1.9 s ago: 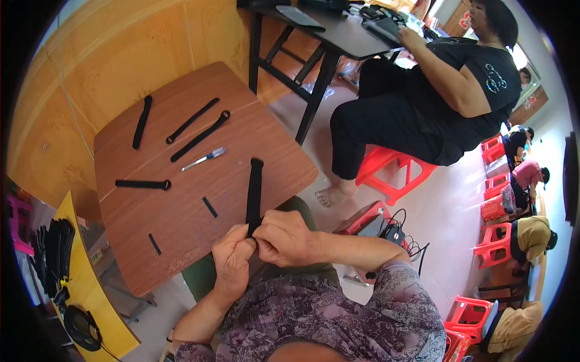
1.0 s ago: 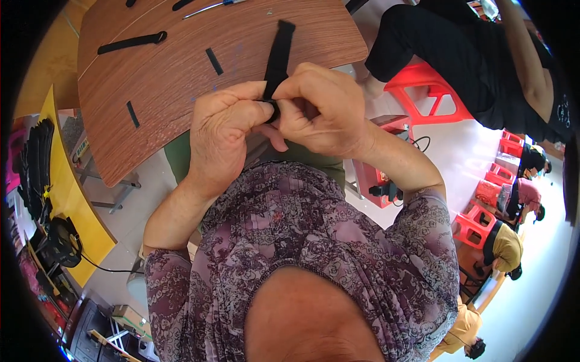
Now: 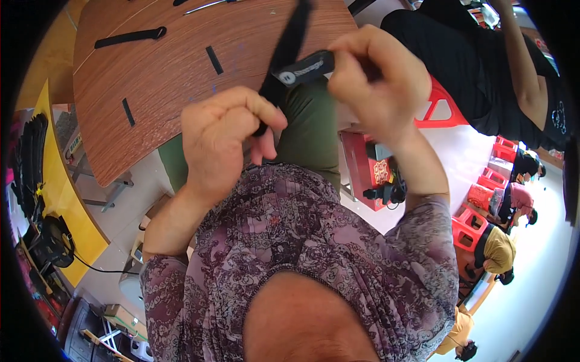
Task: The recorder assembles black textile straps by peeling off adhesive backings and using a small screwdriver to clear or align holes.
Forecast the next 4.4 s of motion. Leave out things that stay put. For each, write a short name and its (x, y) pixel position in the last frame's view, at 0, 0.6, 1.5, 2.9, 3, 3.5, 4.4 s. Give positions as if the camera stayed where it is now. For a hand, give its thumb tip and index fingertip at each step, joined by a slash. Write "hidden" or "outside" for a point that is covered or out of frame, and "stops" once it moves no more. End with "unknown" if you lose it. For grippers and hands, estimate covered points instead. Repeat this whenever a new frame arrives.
stack of black straps: (283, 62) (282, 62) (271, 75) (288, 69) (280, 67) (292, 80) (71, 171)
black strap with slotted head: (305, 69) hidden hidden (279, 108) (277, 116) (277, 124) outside
left hand: (253, 118)/(278, 116) (295, 111)/(295, 107) (285, 124)/(281, 114) (288, 139)/(271, 136) (281, 132)/(264, 131) (268, 151)/(251, 143) (83, 255)/(93, 246)
right hand: (335, 62)/(340, 54) (298, 106)/(303, 104) (301, 109)/(299, 110) (299, 111)/(302, 110) (321, 78)/(311, 90) (288, 129)/(304, 115) outside

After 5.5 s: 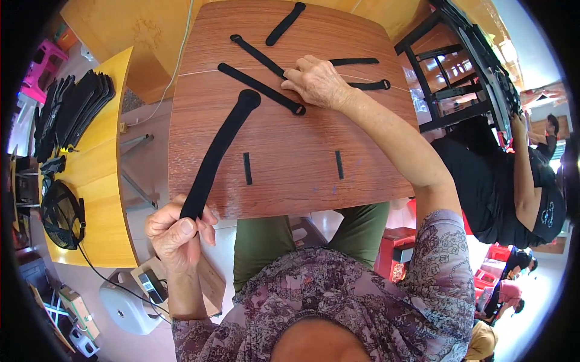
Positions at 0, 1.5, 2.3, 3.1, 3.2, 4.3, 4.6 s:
stack of black straps: (216, 152) (328, 195) (347, 191) (252, 167) (247, 168) (192, 161) (202, 156)
black strap with slotted head: hidden hidden (346, 209) (392, 76) (382, 77) (233, 101) (233, 105)
left hand: (187, 225)/(201, 224) (331, 239)/(326, 222) (319, 251)/(327, 241) (234, 244)/(228, 207) (231, 242)/(225, 204) (194, 214)/(186, 172) (202, 204)/(194, 166)
right hand: (288, 84)/(292, 76) (332, 253)/(345, 221) (359, 185)/(366, 190) (418, 66)/(413, 64) (412, 61)/(406, 58) (255, 127)/(253, 110) (255, 134)/(256, 117)

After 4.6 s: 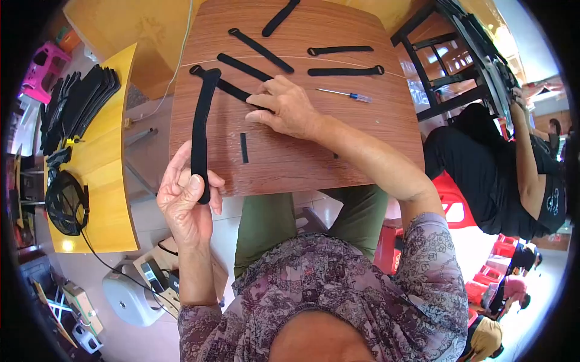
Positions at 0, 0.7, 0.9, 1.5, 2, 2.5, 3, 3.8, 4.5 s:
stack of black straps: (200, 131) (283, 135) (299, 133) (336, 151) (329, 152) (334, 149) (340, 156) (358, 162) (366, 156)
left hand: (198, 173)/(193, 142) (280, 162)/(279, 147) (299, 165)/(296, 149) (334, 174)/(331, 153) (344, 173)/(337, 165) (353, 180)/(342, 163) (357, 190)/(352, 174) (372, 208)/(370, 170) (369, 206)/(370, 160)
right hand: (252, 117)/(254, 100) (301, 188)/(300, 165) (318, 193)/(320, 171) (342, 202)/(353, 176) (361, 198)/(366, 184) (365, 195)/(369, 190) (370, 197)/(368, 193) (368, 205)/(376, 207) (372, 203)/(379, 201)

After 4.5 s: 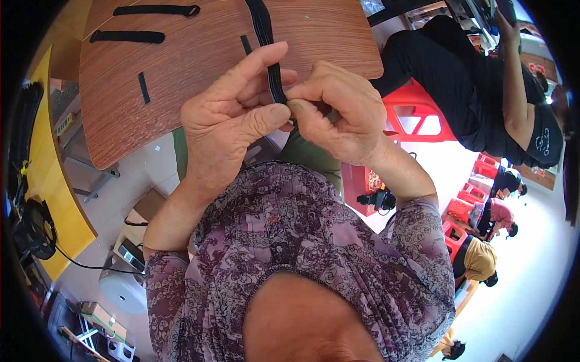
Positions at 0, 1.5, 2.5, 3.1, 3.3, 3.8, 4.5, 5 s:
stack of black straps: (266, 41) (244, 50) (258, 50) (152, 53) (151, 38) (186, 44) (192, 46) (200, 54)
small screwdriver: outside outside outside outside outside (283, 1) (306, 86) (281, 55)
left hand: (287, 109)/(275, 47) (290, 115)/(282, 58) (289, 97)/(243, 32) (214, 107)/(125, 65) (205, 103)/(138, 63) (212, 59)/(222, 46) (251, 58)/(248, 49) (310, 119)/(293, 87)
right hand: (296, 105)/(301, 99) (306, 107)/(303, 95) (299, 92)/(304, 88) (273, 32)/(268, 17) (261, 4)/outside (292, 14)/(297, 12) (317, 106)/(305, 94) (267, 97)/(272, 61)

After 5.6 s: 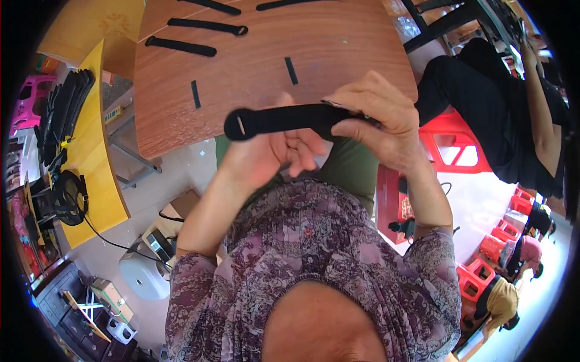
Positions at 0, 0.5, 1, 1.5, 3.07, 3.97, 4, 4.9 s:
stack of black straps: (295, 118) (286, 90) (251, 78) (221, 83) (199, 90) (187, 99) stops
small screwdriver: (349, 110) (348, 71) (324, 125) (319, 119) (301, 121) (284, 112) (285, 112) (268, 107)
left hand: (291, 100)/(321, 123) (279, 81)/(306, 100) (272, 73)/(290, 90) (262, 79)/(271, 84) (257, 103)/(250, 77) (254, 103)/(238, 82) (253, 103)/(237, 83) (242, 101)/(233, 83)
right hand: (337, 132)/(333, 99) (352, 90)/(344, 63) (336, 141)/(321, 112) (329, 135)/(316, 104) (313, 130)/(288, 102) (309, 129)/(277, 99) (308, 130)/(275, 97) (304, 125)/(262, 92)

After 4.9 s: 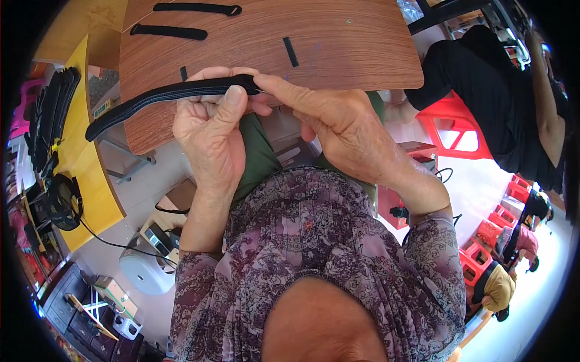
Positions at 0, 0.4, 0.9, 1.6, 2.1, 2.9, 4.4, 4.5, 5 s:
stack of black straps: (170, 92) (165, 101) (165, 101) (168, 99) (159, 108) (169, 101) (177, 81) (178, 79) (188, 79)
small screwdriver: (269, 94) hidden hidden (267, 104) (265, 105) (240, 102) (246, 103) (245, 103) (250, 100)
left hand: (238, 88)/(227, 68) (248, 92)/(235, 74) (241, 92)/(228, 78) (236, 96)/(224, 81) (226, 99)/(209, 80) (249, 107)/(232, 79) (242, 120)/(240, 77) (234, 123)/(242, 77) (230, 100)/(233, 67)
right hand: (308, 113)/(261, 77) (314, 110)/(257, 78) (300, 110)/(249, 78) (274, 115)/(241, 80) (271, 117)/(233, 77) (280, 117)/(242, 102) (265, 111)/(233, 101) (263, 110)/(233, 107) (259, 106)/(248, 109)

